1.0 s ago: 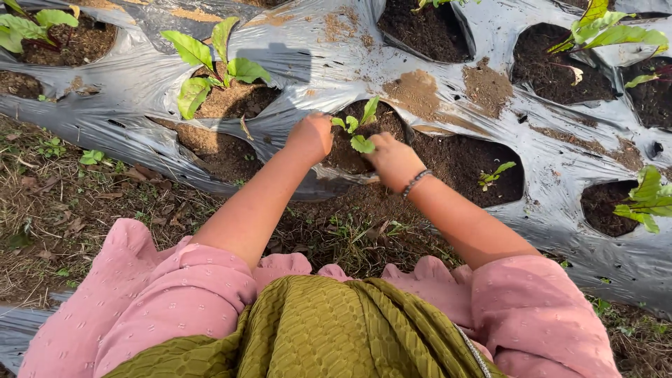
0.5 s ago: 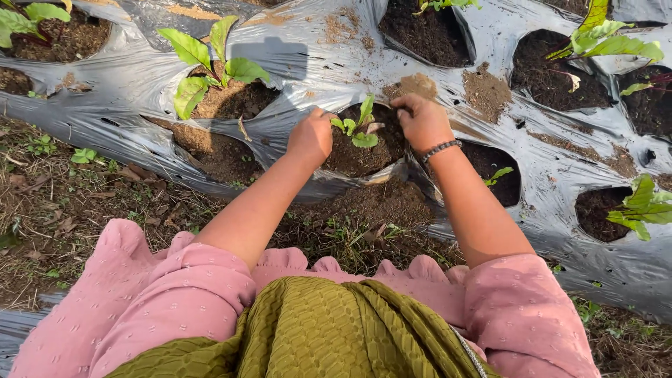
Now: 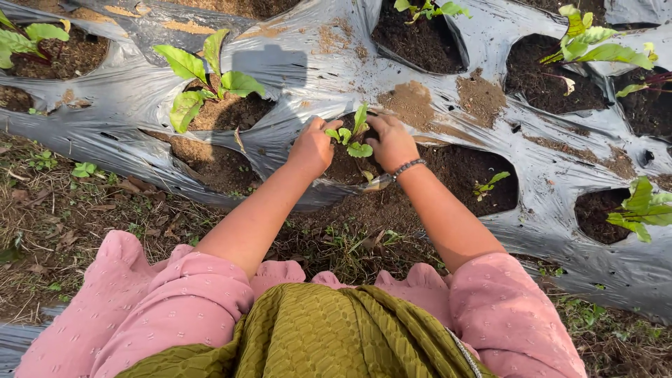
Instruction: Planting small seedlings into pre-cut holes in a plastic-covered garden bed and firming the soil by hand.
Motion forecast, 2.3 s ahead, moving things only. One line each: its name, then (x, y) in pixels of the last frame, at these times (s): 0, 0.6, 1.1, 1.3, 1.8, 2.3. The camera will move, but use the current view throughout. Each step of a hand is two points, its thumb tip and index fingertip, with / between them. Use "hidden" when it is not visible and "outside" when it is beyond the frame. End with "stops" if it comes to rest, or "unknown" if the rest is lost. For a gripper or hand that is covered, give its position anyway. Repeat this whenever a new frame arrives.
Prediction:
left hand: (328, 142)/(334, 134) (329, 139)/(335, 132) (332, 148)/(343, 120) (331, 156)/(337, 116) (327, 156)/(342, 116) (335, 167)/(328, 139)
right hand: (373, 139)/(371, 122) (374, 132)/(370, 124) (367, 135)/(355, 115) (367, 128)/(364, 117) (352, 132)/(346, 133) (371, 161)/(366, 137)

